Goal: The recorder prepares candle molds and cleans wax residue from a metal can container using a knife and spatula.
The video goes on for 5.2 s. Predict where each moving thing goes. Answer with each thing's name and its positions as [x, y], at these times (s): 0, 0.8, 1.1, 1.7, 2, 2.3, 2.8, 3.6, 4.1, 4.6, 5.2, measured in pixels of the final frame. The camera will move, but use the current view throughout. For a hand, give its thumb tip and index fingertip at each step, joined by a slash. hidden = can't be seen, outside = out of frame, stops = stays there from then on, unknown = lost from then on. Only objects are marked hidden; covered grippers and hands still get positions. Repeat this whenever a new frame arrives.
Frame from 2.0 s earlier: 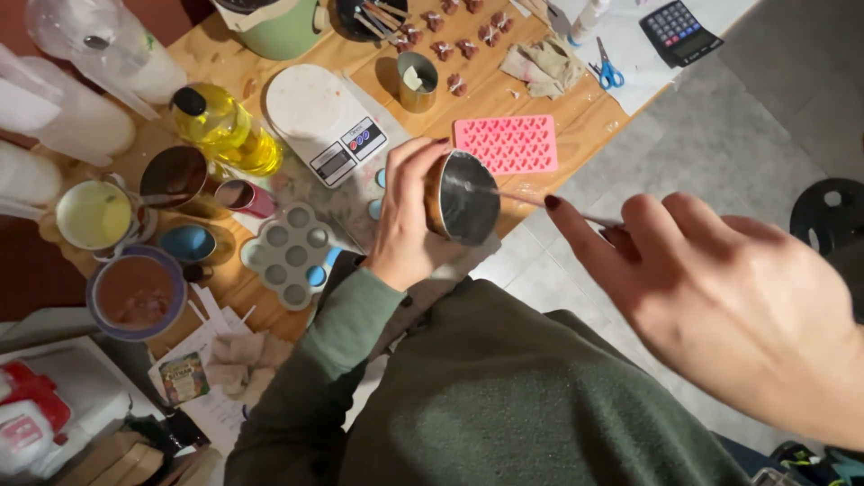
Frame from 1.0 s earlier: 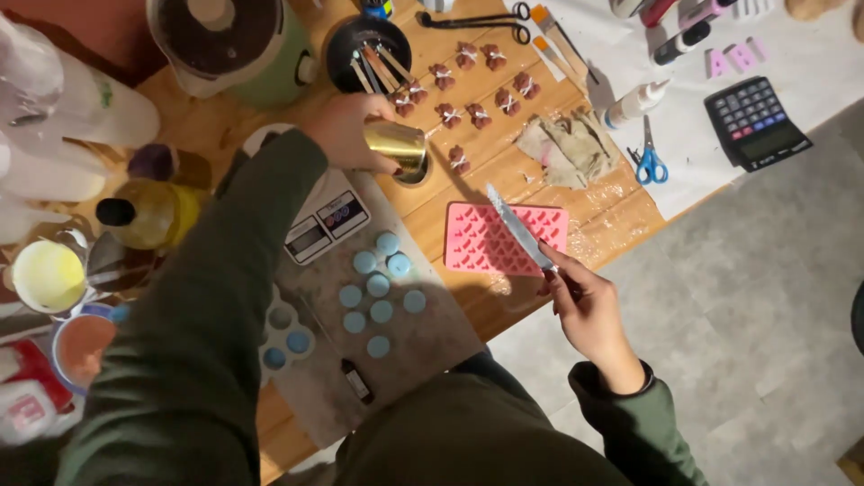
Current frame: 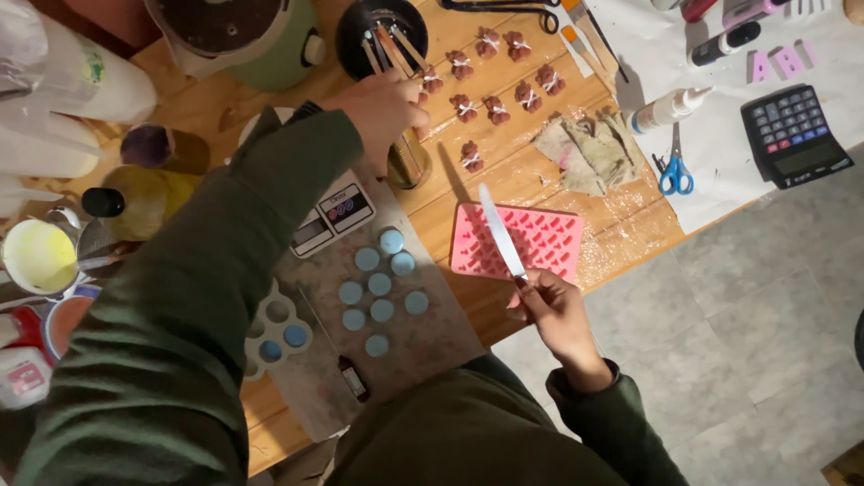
gold ribbed tin can: [405, 153] [397, 158] [392, 161] [385, 155] [386, 159] [387, 159] [393, 159] [394, 163] [394, 160] [374, 142] [314, 314]
steel table knife: [514, 265] [507, 150] [497, 157] [505, 206] [475, 235] [453, 212] [451, 209] [435, 217] [460, 215] [502, 283] [449, 468]
left hand: [374, 176]/[414, 136] [380, 179]/[418, 110] [377, 182]/[414, 113] [376, 186]/[402, 116] [372, 185]/[400, 117] [372, 185]/[402, 122] [377, 185]/[403, 133] [376, 188]/[403, 135] [376, 187]/[402, 135] [364, 188]/[380, 128] [246, 278]/[318, 266]
right hand: [523, 287]/[514, 293] [479, 155]/[480, 152] [466, 163]/[468, 156] [499, 236]/[497, 220] [500, 260]/[488, 234] [471, 233]/[463, 219] [486, 238]/[456, 213] [459, 225]/[441, 210] [497, 243]/[491, 238] [526, 315]/[513, 289] outside

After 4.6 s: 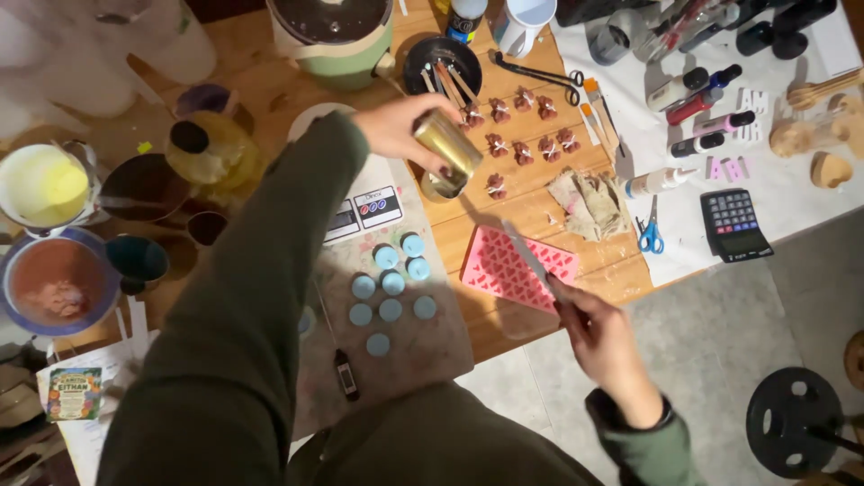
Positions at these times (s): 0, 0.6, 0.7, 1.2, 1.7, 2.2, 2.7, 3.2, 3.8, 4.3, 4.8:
gold ribbed tin can: [447, 143] [416, 255] [422, 261] [402, 306] [425, 303] [437, 323] [399, 335] [397, 319] [385, 334] [375, 351] [373, 331]
steel table knife: [543, 275] [543, 382] [535, 382] [458, 422] [521, 447] [505, 461] [457, 431] [467, 448] outside outside outside
left hand: [429, 180]/[454, 133] [378, 208]/[433, 212] [388, 219]/[422, 222] [364, 262]/[410, 260] [383, 260]/[429, 255] [399, 287]/[450, 266] [342, 334]/[396, 243] [309, 293]/[393, 231] [311, 287]/[436, 256] [285, 333]/[423, 242] [296, 261]/[437, 255]
right hand: [561, 305]/[553, 281] [597, 437]/[563, 406] [599, 454]/[544, 397] outside/[472, 425] outside/[537, 460] outside/[518, 478] outside/[484, 427] outside/[497, 450] outside outside outside

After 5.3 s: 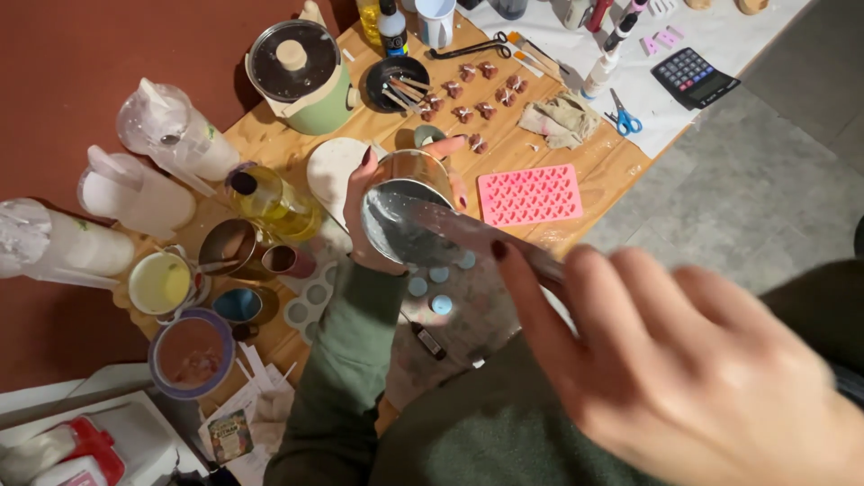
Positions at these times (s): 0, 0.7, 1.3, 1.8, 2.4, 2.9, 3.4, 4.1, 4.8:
gold ribbed tin can: [408, 207] [413, 187] [422, 188] [418, 194] [424, 196] stops
steel table knife: [497, 243] [524, 234] [534, 239] [511, 241] [514, 243] [523, 249] [529, 254] [512, 248] [513, 256]
left hand: [365, 154]/[463, 143] [361, 160]/[451, 144] [396, 172]/[425, 146] [405, 183]/[415, 162] [406, 181]/[419, 168] stops
right hand: [593, 309]/[522, 239] [614, 292]/[550, 238] [613, 282]/[545, 241] [568, 279]/[521, 237] [589, 286]/[528, 239] [590, 287]/[527, 242] [604, 286]/[537, 245] [590, 285]/[526, 243] [596, 295]/[528, 249]

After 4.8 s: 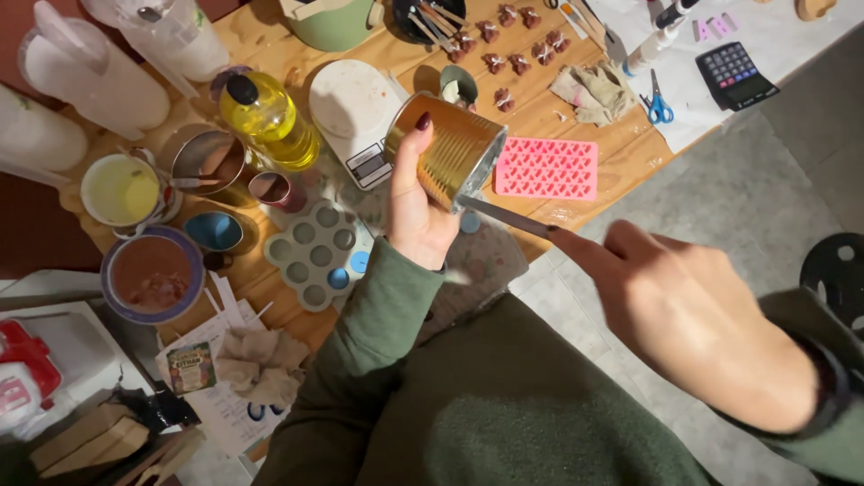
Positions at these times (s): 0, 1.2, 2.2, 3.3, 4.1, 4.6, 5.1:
gold ribbed tin can: [447, 151] [440, 149] [451, 150] [430, 223] [366, 321] [362, 317] [359, 320]
steel table knife: [543, 231] [543, 216] [548, 211] [531, 261] [410, 348] [406, 344] [394, 373]
left hand: [421, 130]/[444, 110] [415, 131]/[426, 112] [427, 130]/[434, 113] [414, 207]/[421, 191] [356, 310]/[365, 306] [352, 307]/[355, 299] [347, 308]/[357, 301]
right hand: [627, 284]/[562, 226] [618, 278]/[561, 218] [624, 274]/[566, 214] [607, 307]/[537, 253] [445, 370]/[415, 347] [439, 363]/[412, 342] [421, 389]/[395, 365]

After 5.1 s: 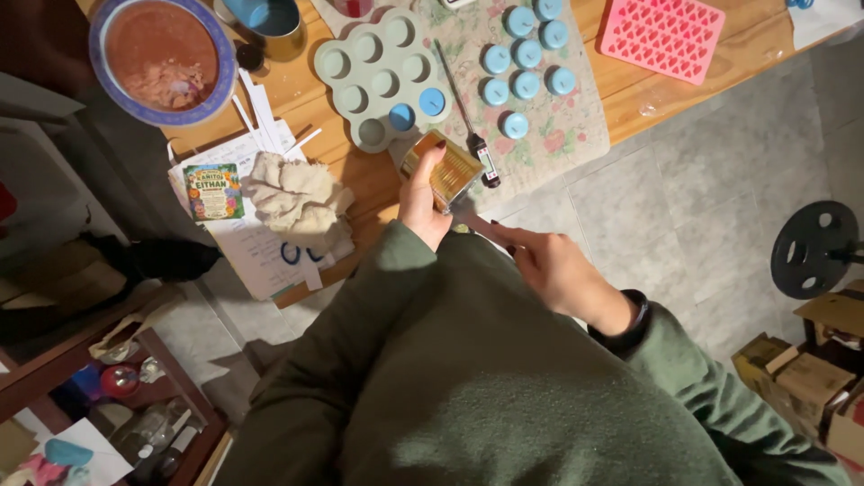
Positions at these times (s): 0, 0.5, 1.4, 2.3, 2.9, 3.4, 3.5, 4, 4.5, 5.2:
gold ribbed tin can: [443, 167] [444, 166] [456, 185] [460, 183] [462, 184] [458, 176] [460, 178] [460, 174] [459, 174] [447, 163]
steel table knife: [491, 232] [501, 213] [510, 224] [498, 230] [504, 214] [526, 196] [520, 201] [521, 189] [511, 188] [495, 204]
left hand: [436, 148]/[441, 145] [439, 148]/[446, 143] [449, 161]/[456, 160] [449, 157]/[458, 155] [454, 158]/[461, 158] [443, 150]/[459, 150] [445, 150]/[458, 150] [442, 148]/[460, 148] [439, 147]/[458, 145] [427, 144]/[451, 141]
right hand: [523, 254]/[494, 224] [547, 246]/[512, 206] [553, 258]/[519, 219] [538, 254]/[503, 217] [543, 249]/[510, 206] [560, 232]/[525, 189] [557, 239]/[525, 196] [554, 228]/[514, 183] [543, 231]/[503, 190] [522, 233]/[496, 204]

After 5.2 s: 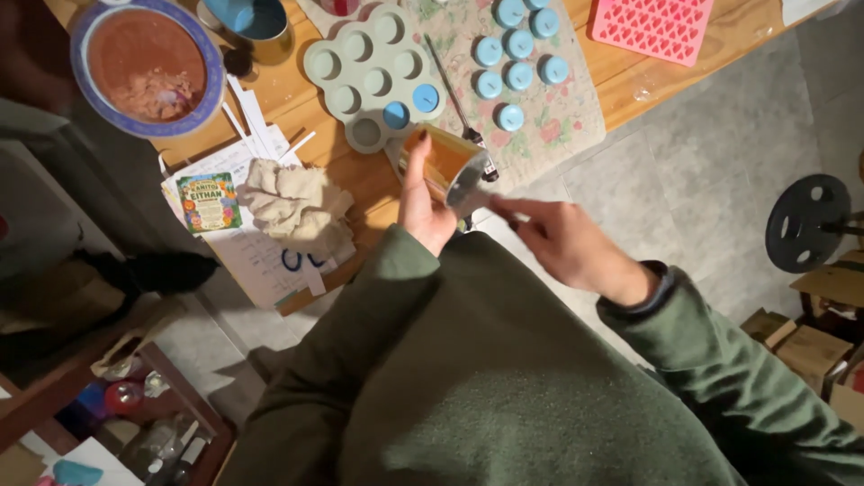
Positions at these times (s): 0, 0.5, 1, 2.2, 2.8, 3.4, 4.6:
gold ribbed tin can: [444, 163] [451, 165] [453, 169] [457, 172] [489, 38] outside outside
steel table knife: [494, 204] [512, 195] [565, 218] [599, 247] [679, 193] outside outside
left hand: [424, 144]/[447, 140] [427, 141]/[451, 144] [424, 139]/[454, 144] [421, 139]/[457, 144] outside/[494, 16] outside outside
right hand: [521, 233]/[495, 204] [557, 240]/[514, 198] [615, 260]/[569, 219] [634, 271]/[597, 236] [697, 229]/[680, 204] outside outside

